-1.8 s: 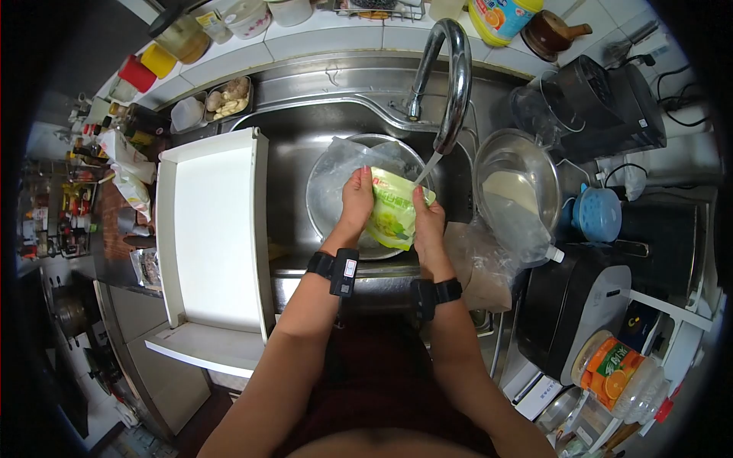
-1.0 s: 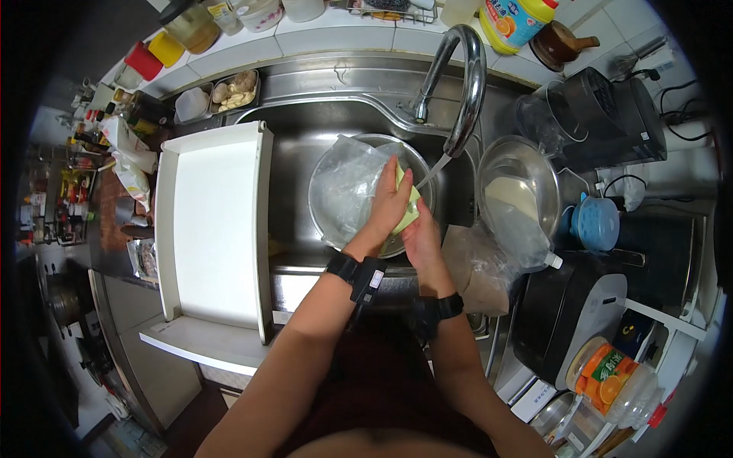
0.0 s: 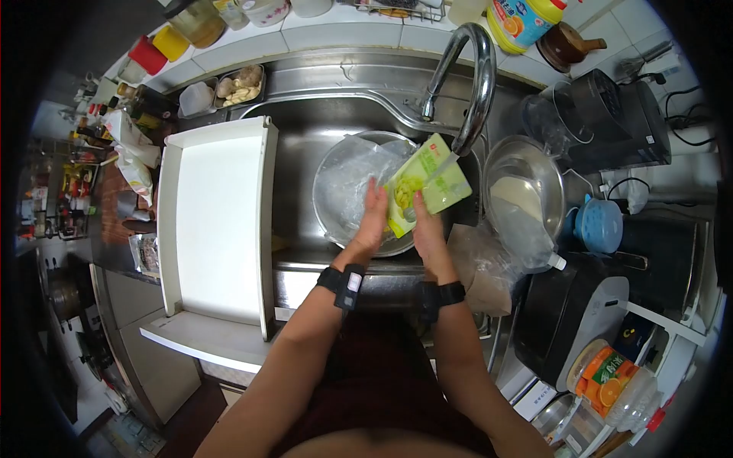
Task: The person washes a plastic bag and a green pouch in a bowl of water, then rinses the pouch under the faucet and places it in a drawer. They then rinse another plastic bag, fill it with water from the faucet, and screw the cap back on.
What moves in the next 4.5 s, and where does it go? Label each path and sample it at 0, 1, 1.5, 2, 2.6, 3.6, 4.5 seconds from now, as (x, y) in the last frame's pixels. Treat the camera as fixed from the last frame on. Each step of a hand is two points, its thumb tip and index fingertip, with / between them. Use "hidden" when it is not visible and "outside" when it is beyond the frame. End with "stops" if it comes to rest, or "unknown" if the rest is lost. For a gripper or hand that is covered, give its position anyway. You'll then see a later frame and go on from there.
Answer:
green food pouch: (424, 184) (391, 182) (410, 181) (399, 185) (395, 187) (394, 186) (428, 188)
left hand: (378, 187)/(378, 180) (374, 187)/(403, 189) (403, 218)/(403, 193) (388, 195)/(390, 183) (375, 175)/(390, 175) (376, 183)/(403, 182) (403, 178)/(398, 175)
right hand: (418, 193)/(414, 183) (433, 216)/(436, 206) (443, 204)/(438, 201) (434, 206)/(431, 200) (435, 206)/(431, 201) (401, 186)/(416, 165) (428, 206)/(421, 198)

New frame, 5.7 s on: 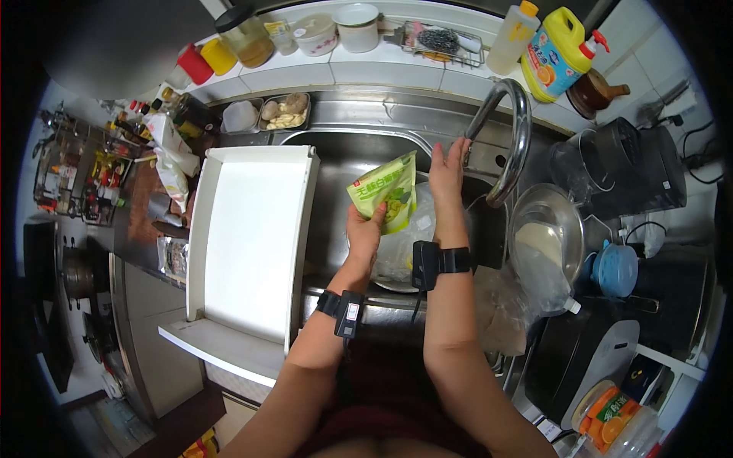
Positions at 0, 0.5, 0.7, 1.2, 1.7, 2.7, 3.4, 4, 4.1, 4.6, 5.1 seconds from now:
green food pouch: (386, 192) (388, 200) (388, 186) (242, 172) (165, 203) (173, 189) stops
plain clear plastic bag: (410, 229) (410, 229) (410, 229) (410, 229) (410, 229) (410, 229) (407, 233) (434, 238) (434, 229) (420, 240) (435, 268)
left hand: (383, 205)/(373, 196) (365, 214)/(355, 205) (353, 209)/(339, 202) (202, 225)/(191, 216) (145, 224)/(141, 219) (313, 244)/(315, 215) (376, 251)/(356, 235) (378, 210)/(378, 208) (380, 206)/(376, 199) (364, 237)/(371, 212) (403, 243)/(412, 237)
right hand: (436, 145)/(460, 137) (401, 193)/(410, 182) (395, 183)/(404, 170) (234, 226)/(252, 197) (186, 277)/(197, 262) (348, 274)/(353, 271) (400, 271)/(400, 265) (463, 234)/(459, 230) (464, 234)/(458, 231) (471, 242)/(470, 234) (417, 266)/(426, 245)

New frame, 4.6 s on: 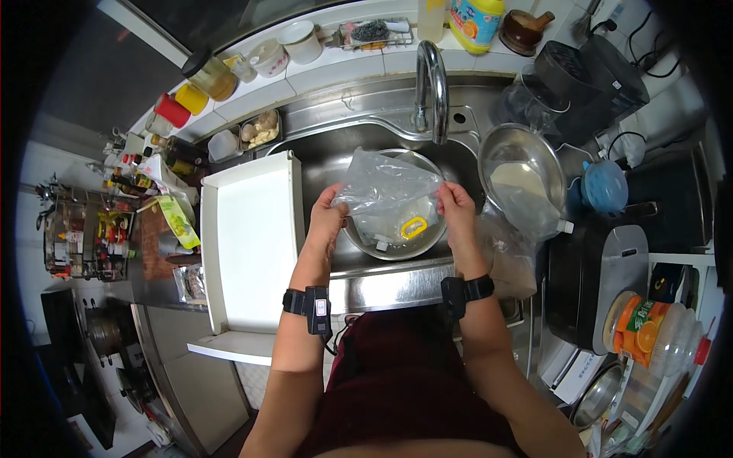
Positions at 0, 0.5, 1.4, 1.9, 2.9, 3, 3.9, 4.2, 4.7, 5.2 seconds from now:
plain clear plastic bag: (386, 189) (396, 198) (390, 222) (397, 250) (408, 247) (406, 252) (520, 326) (481, 315) (501, 308) (501, 308)
clear spouted bag with yellow handle: (397, 222) (397, 222) (397, 222) (397, 222) (397, 222) (397, 222) (397, 222) (397, 222) (397, 222) (397, 203)
left hand: (346, 207)/(347, 186) (368, 191)/(378, 189) (391, 250)/(390, 243) (386, 247)/(378, 226) (381, 255)/(377, 230) (378, 252)/(374, 228) (480, 326)/(483, 305) (466, 301)/(468, 286) (392, 232)/(380, 220) (384, 215)/(368, 205)
right hand: (442, 187)/(439, 182) (400, 223)/(405, 205) (406, 241)/(393, 229) (410, 272)/(401, 257) (412, 265)/(417, 248) (417, 266)/(420, 251) (507, 332)/(517, 325) (485, 314)/(496, 309) (417, 234)/(417, 228) (414, 217)/(425, 214)

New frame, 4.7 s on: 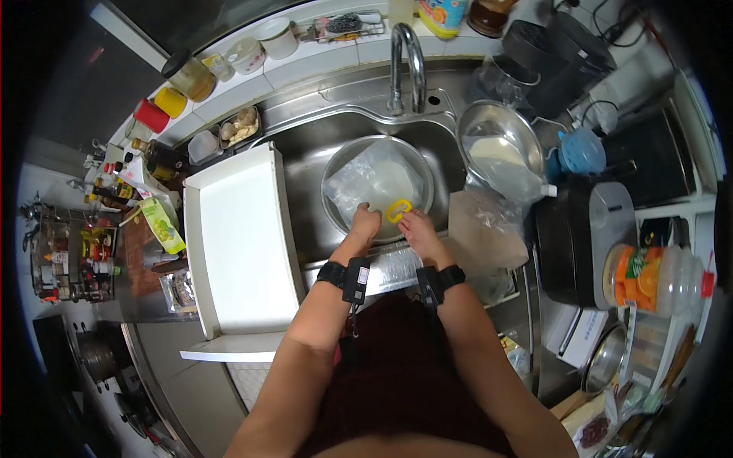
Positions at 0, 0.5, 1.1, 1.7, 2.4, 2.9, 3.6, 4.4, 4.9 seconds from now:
clear spouted bag with yellow handle: (378, 189) (379, 188) (373, 187) (380, 188) (378, 192) (388, 185) (409, 181) (403, 192) (405, 191)
left hand: (378, 213)/(365, 204) (368, 200)/(351, 193) (374, 197)/(355, 187) (373, 199)/(356, 190) (360, 210)/(347, 212) (374, 210)/(379, 209) (380, 187)/(374, 191) (364, 164)/(364, 172) (363, 156)/(368, 160)
right hand: (403, 212)/(403, 207) (398, 201)/(408, 197) (369, 115)/(397, 94) (397, 210)/(413, 196) (396, 207)/(402, 206) (410, 195)/(409, 189) (434, 193)/(431, 179) (432, 202)/(424, 189) (436, 200)/(430, 188)

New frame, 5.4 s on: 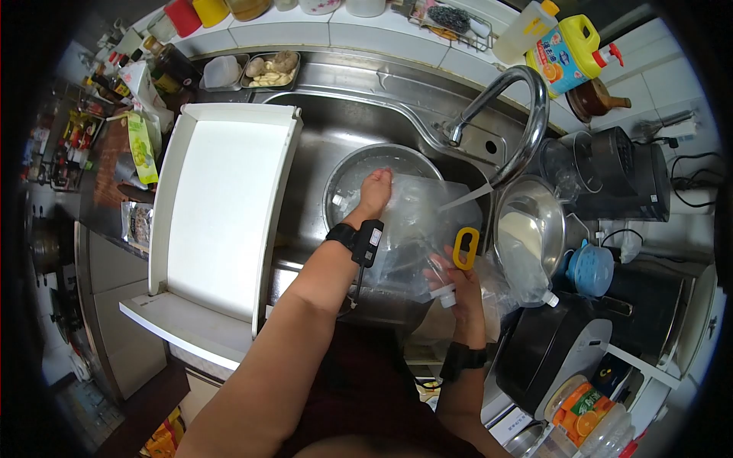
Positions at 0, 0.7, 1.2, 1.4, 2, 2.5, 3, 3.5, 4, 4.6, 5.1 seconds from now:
clear spouted bag with yellow handle: (420, 234) (408, 215) (410, 189) (422, 193) (420, 209) (422, 223) (423, 221) (403, 227) (407, 221) (434, 227) (443, 221)
left hand: (393, 170)/(395, 178) (435, 219)/(432, 197) (381, 190)/(407, 194) (384, 199)/(423, 205) (403, 221)/(409, 208) (403, 226)/(403, 221) (395, 230)/(399, 215) (387, 216)/(390, 214) (370, 199)/(365, 184) (438, 213)/(425, 185) (451, 211)/(439, 187)
right hand: (450, 267)/(448, 249) (431, 242)/(427, 229) (408, 223)/(411, 198) (410, 218)/(422, 194) (444, 222)/(454, 211) (448, 225)/(445, 213) (446, 216)/(437, 211) (437, 215)/(445, 205) (442, 219)/(440, 211) (447, 225)/(439, 217) (470, 239)/(445, 212)

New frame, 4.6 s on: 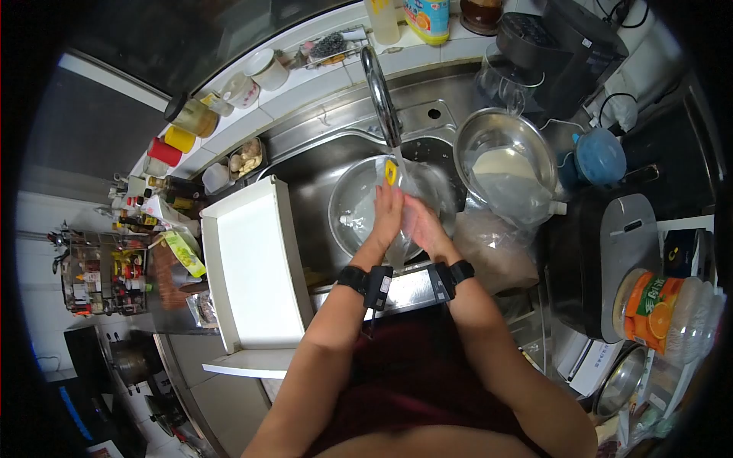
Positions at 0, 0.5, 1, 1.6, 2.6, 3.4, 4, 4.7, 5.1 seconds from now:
clear spouted bag with yellow handle: (404, 204) (405, 195) (407, 199) (416, 210) (394, 198) (360, 192) (398, 208) (404, 218) (404, 219)
left hand: (400, 192)/(385, 177) (408, 184)/(395, 171) (409, 204)/(394, 188) (384, 212)/(386, 217) (376, 199)/(371, 190) (370, 188)/(365, 189) (386, 192)/(396, 195) (392, 196)/(378, 169) (392, 202)/(385, 183)
right hand: (408, 196)/(400, 194) (424, 196)/(400, 187) (429, 195)/(415, 190) (416, 207)/(409, 196) (411, 214)/(427, 195) (375, 220)/(371, 212) (415, 205)/(406, 210) (415, 213)/(410, 213) (404, 197)/(412, 202)

